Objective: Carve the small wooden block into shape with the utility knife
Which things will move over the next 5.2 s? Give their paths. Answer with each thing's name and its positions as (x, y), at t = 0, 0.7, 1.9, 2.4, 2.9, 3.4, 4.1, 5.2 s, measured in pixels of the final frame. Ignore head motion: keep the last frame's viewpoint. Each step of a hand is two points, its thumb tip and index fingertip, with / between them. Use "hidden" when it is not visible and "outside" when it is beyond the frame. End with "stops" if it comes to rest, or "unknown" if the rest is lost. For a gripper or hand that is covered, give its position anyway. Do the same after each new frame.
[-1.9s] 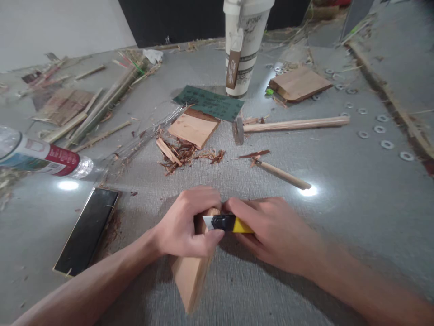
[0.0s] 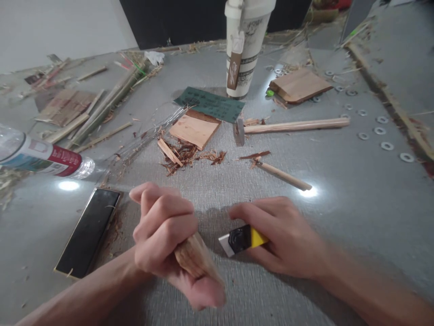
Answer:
small wooden block with rounded corners: (188, 252) (207, 242) (217, 249) (214, 246) (213, 243) (208, 245) stops
yellow and black utility knife: (250, 237) (255, 246) (254, 251) (246, 253) (244, 248) (241, 228) (241, 224) (243, 220)
left hand: outside/(195, 233) (234, 258)/(221, 218) (262, 293)/(228, 231) (252, 281)/(220, 229) (251, 272)/(223, 223) (247, 241)/(225, 215) (242, 235)/(225, 213) (241, 227)/(227, 209)
right hand: (240, 234)/(237, 227) (235, 239)/(238, 234) (235, 245)/(247, 248) (232, 244)/(249, 250) (230, 243)/(245, 244) (237, 225)/(244, 227) (239, 223)/(245, 224) (241, 220)/(247, 219)

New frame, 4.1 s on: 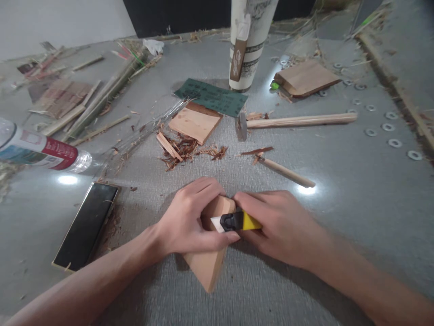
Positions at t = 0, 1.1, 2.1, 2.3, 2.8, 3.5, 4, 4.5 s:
left hand: (244, 232)/(226, 209) (242, 224)/(227, 206) stops

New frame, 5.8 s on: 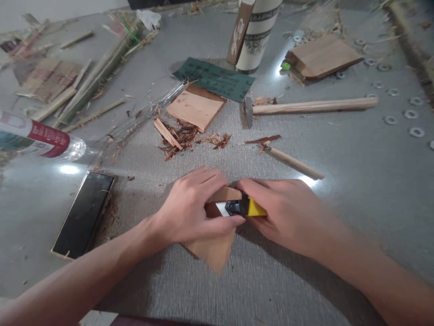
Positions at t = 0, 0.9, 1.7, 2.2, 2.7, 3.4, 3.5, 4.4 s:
yellow and black utility knife: (248, 207) (248, 208) (248, 208) (248, 208) (247, 207) (247, 210) (247, 213) (256, 244)
left hand: (247, 216)/(230, 197) (245, 214)/(229, 197) (245, 214)/(228, 198) (246, 215)/(230, 196) (243, 213)/(230, 196) (246, 216)/(230, 197) (247, 220)/(224, 202) (245, 263)/(226, 217)
right hand: (248, 209)/(251, 206) (248, 208)/(251, 205) (249, 207)/(252, 206) (248, 208)/(250, 205) (250, 207)/(249, 204) (250, 210)/(251, 209) (249, 213)/(252, 213) (243, 221)/(249, 229)

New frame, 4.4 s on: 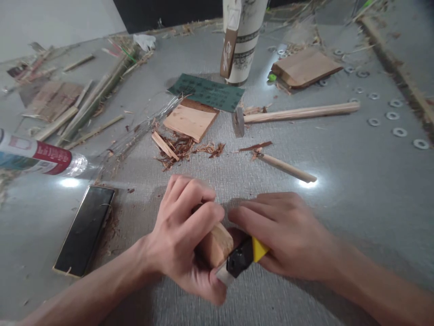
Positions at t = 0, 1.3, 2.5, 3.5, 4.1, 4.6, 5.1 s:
small wooden block with rounded corners: (212, 241) (204, 247) (201, 247) (197, 239) (196, 238) (195, 244) (195, 248)
yellow and black utility knife: (252, 251) (247, 253) (250, 231) (243, 242) (242, 245) (257, 243) (243, 254)
left hand: (237, 270)/(220, 226) (244, 277)/(214, 234) (233, 251)/(207, 240) (245, 287)/(206, 225) (237, 276)/(204, 226) (242, 286)/(200, 229) (239, 293)/(203, 233)
right hand: (238, 228)/(244, 236) (231, 234)/(243, 236) (245, 213)/(248, 222) (229, 253)/(242, 238) (227, 259)/(239, 242) (240, 255)/(253, 240) (227, 271)/(237, 246)

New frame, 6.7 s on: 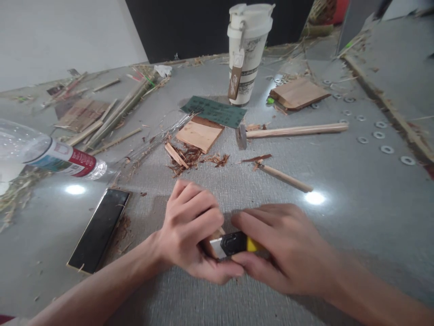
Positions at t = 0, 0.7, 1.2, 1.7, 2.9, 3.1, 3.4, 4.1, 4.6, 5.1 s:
small wooden block with rounded corners: (210, 242) (211, 241) (211, 239) (213, 236) (213, 228) stops
yellow and black utility knife: (246, 243) (245, 237) (245, 233) (244, 228) (243, 216) stops
left hand: (250, 273)/(215, 235) (247, 264)/(216, 231) (245, 258)/(215, 229) (245, 247)/(220, 227) (244, 230)/(221, 217) (243, 228)/(221, 217) (243, 226)/(221, 215) (241, 225)/(221, 214) (239, 222)/(220, 214) (241, 226)/(220, 216)
right hand: (230, 255)/(247, 246) (229, 249)/(240, 238) (229, 247)/(239, 237) (229, 239)/(237, 232) (230, 223)/(236, 218) (230, 222)/(237, 217) (231, 219)/(241, 219) (233, 220)/(243, 219) (234, 218)/(246, 219) (233, 220)/(242, 222)

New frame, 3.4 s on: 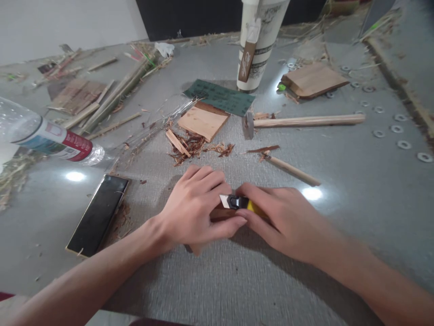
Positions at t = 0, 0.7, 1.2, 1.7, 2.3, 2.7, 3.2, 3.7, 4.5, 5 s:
small wooden block with rounded corners: (217, 216) (217, 214) (217, 213) (217, 215) (218, 223) (216, 218) (214, 216) (214, 221) (214, 206) (212, 206)
yellow and black utility knife: (247, 204) (247, 203) (246, 201) (247, 204) (250, 216) (253, 226) (251, 225) (256, 216) (251, 217) (257, 202)
left hand: (248, 217)/(225, 205) (246, 216)/(224, 205) (244, 213)/(223, 204) (245, 218)/(223, 206) (256, 238)/(224, 211) (260, 247)/(220, 210) (259, 245)/(219, 207) (248, 233)/(217, 215) (252, 229)/(220, 199) (242, 210)/(216, 199)
right hand: (235, 210)/(245, 210) (237, 211)/(247, 211) (238, 209)/(250, 211) (237, 210)/(246, 213) (235, 222)/(236, 216) (239, 238)/(248, 233) (238, 237)/(244, 229) (245, 223)/(242, 215) (243, 223)/(245, 220) (246, 209)/(252, 209)

